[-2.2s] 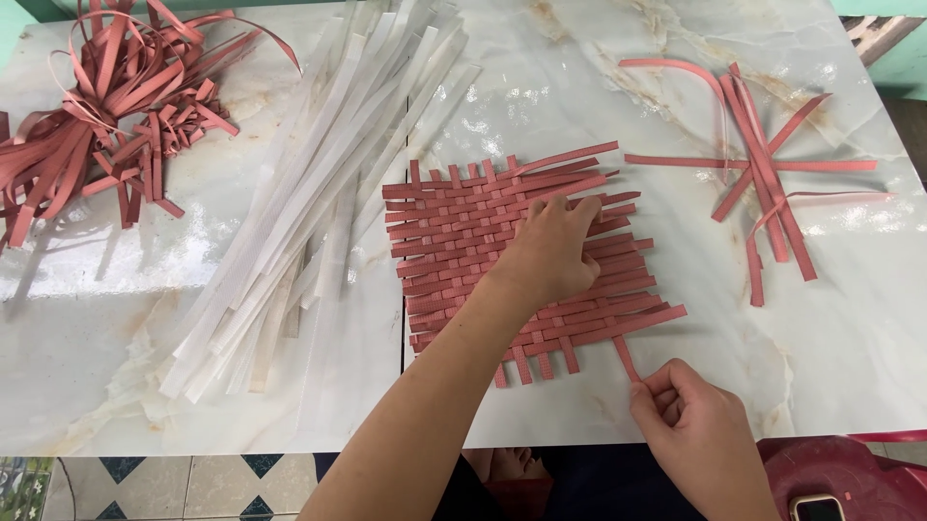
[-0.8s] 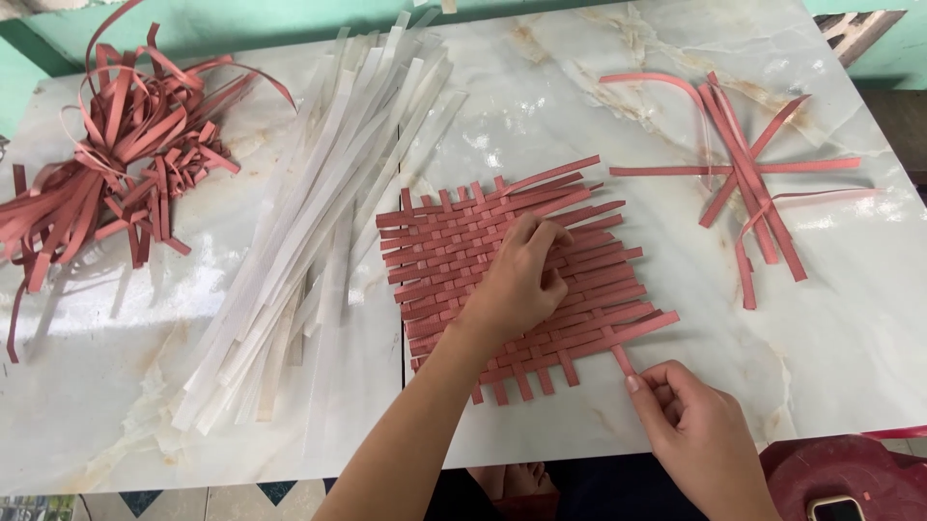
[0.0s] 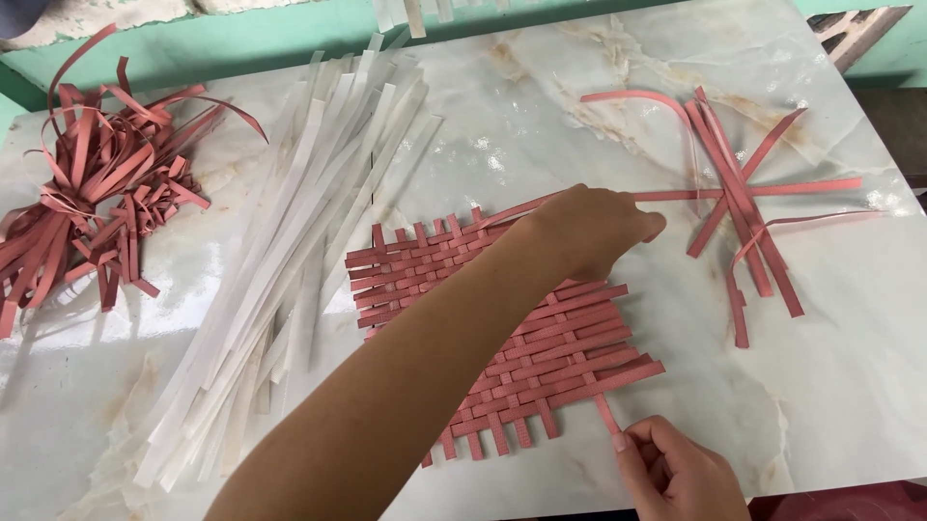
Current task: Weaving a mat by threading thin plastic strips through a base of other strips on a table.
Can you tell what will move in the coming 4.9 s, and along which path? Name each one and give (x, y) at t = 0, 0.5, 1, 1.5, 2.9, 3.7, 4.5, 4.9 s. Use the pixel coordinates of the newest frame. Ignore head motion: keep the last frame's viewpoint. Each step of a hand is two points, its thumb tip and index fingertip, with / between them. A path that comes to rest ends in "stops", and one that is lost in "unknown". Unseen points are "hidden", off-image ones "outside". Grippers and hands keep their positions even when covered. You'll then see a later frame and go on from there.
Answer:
red plastic weaving strip: (600, 401) (598, 403) (595, 406) (596, 407) (591, 399) (614, 423) stops
red woven mat: (490, 330) (487, 331) (477, 341) (471, 347) (462, 340) (493, 348) stops
left hand: (593, 248)/(636, 240) (618, 255)/(625, 249) (587, 249)/(604, 248) (582, 256)/(602, 265) (569, 244)/(586, 240) (582, 248)/(612, 253) (536, 316)/(561, 280) (539, 313)/(561, 286)
right hand: (620, 441)/(632, 468) (618, 443)/(628, 466) (618, 444)/(631, 471) (619, 445)/(632, 473) (611, 426)/(617, 455) (625, 451)/(641, 484) stops

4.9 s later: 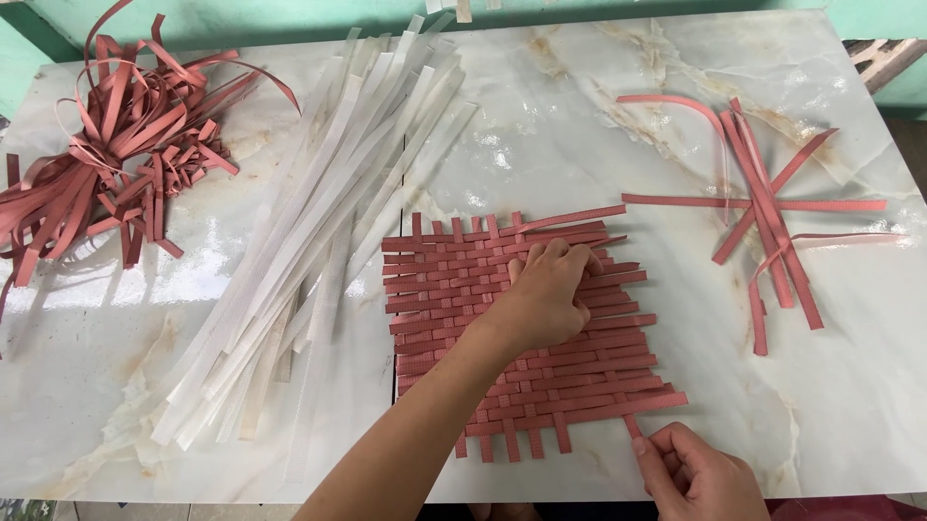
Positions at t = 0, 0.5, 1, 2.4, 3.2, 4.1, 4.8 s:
left hand: (572, 306)/(595, 281) (568, 309)/(593, 281) (570, 311)/(587, 281) (571, 310)/(583, 278) (562, 304)/(566, 271) (559, 304)/(572, 298) (556, 291)/(583, 262)

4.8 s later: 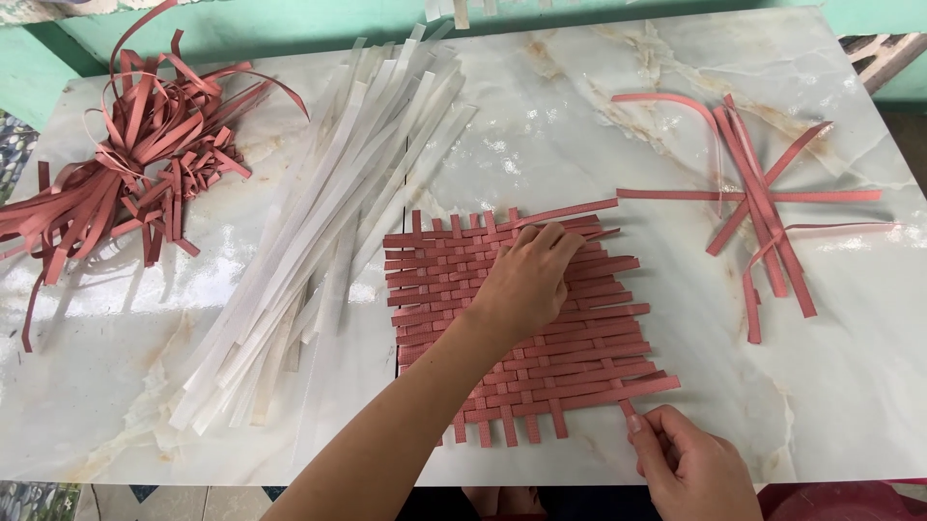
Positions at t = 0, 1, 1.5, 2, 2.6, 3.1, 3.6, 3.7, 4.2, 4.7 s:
left hand: (551, 281)/(576, 252) (554, 286)/(578, 257) (564, 288)/(582, 250) (564, 286)/(578, 262) (561, 284)/(577, 263) (559, 282)/(578, 261) (556, 285)/(575, 262) (556, 285)/(576, 260) (554, 282)/(572, 241) (593, 233)/(615, 226)
right hand: (635, 423)/(641, 457) (635, 423)/(640, 458) (635, 424)/(641, 459) (636, 424)/(644, 461) (637, 426)/(644, 462) (649, 456)/(642, 482) (628, 441)/(628, 468) (627, 440)/(626, 468) (622, 428)/(623, 459) (626, 432)/(629, 463)

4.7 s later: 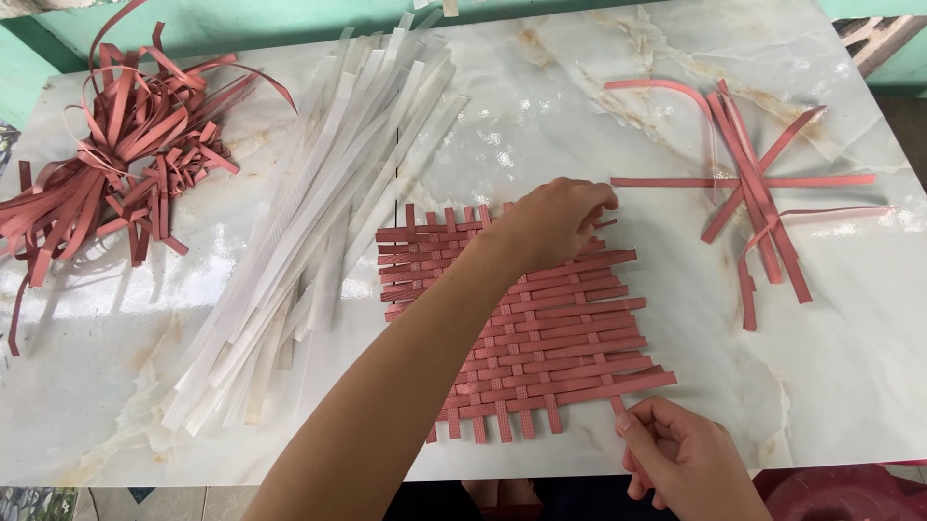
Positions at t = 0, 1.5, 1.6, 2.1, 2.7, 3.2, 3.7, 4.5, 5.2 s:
left hand: (584, 220)/(607, 213) (592, 210)/(577, 211) (594, 209)/(577, 212) (547, 221)/(567, 224) (544, 311)/(537, 247) (514, 236)/(530, 226) (532, 228)/(534, 222) (524, 233)/(535, 221) (524, 236)/(513, 199)
right hand: (620, 420)/(623, 450) (625, 411)/(623, 451) (631, 422)/(626, 455) (620, 414)/(620, 452) (613, 411)/(604, 439) (621, 413)/(612, 439) stops

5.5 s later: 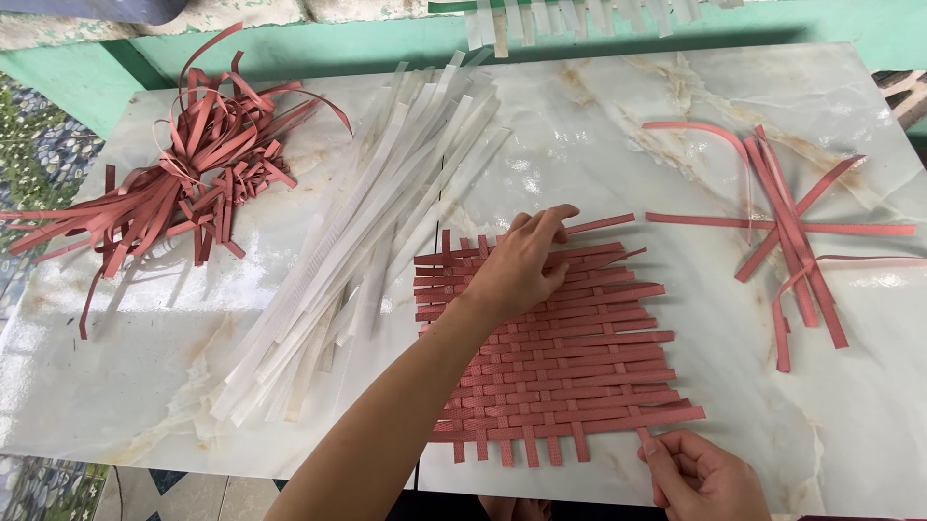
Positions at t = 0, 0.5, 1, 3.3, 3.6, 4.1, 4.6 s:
left hand: (562, 266)/(575, 219) (564, 266)/(588, 212) (586, 262)/(589, 226) (574, 252)/(564, 256) stops
right hand: (647, 442)/(643, 471) (648, 443)/(641, 468) (648, 443)/(641, 468) (639, 425)/(631, 439) (648, 439)/(638, 448) (651, 444)/(645, 467) (656, 456)/(653, 478)

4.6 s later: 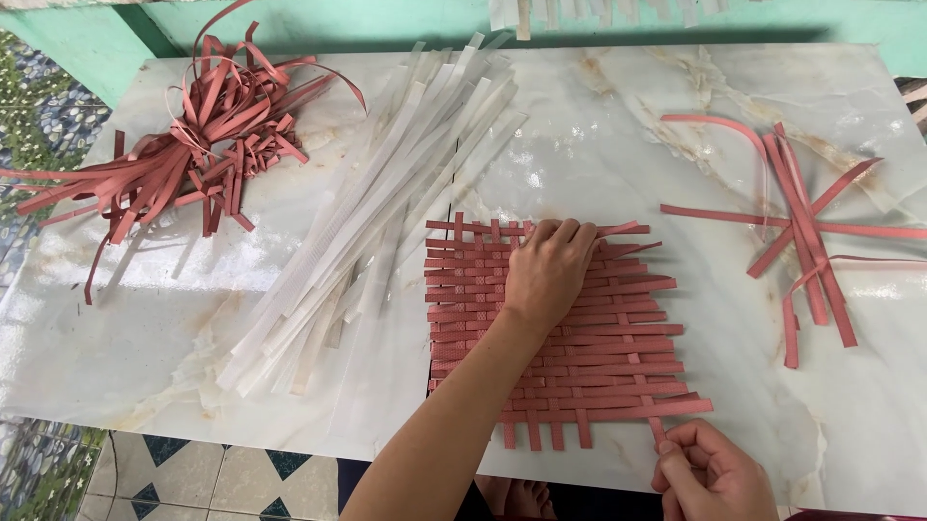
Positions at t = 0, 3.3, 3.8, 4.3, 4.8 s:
left hand: (592, 237)/(583, 243) (585, 251)/(610, 244) (586, 248)/(610, 245) (593, 248)/(630, 242) (586, 236)/(629, 219)

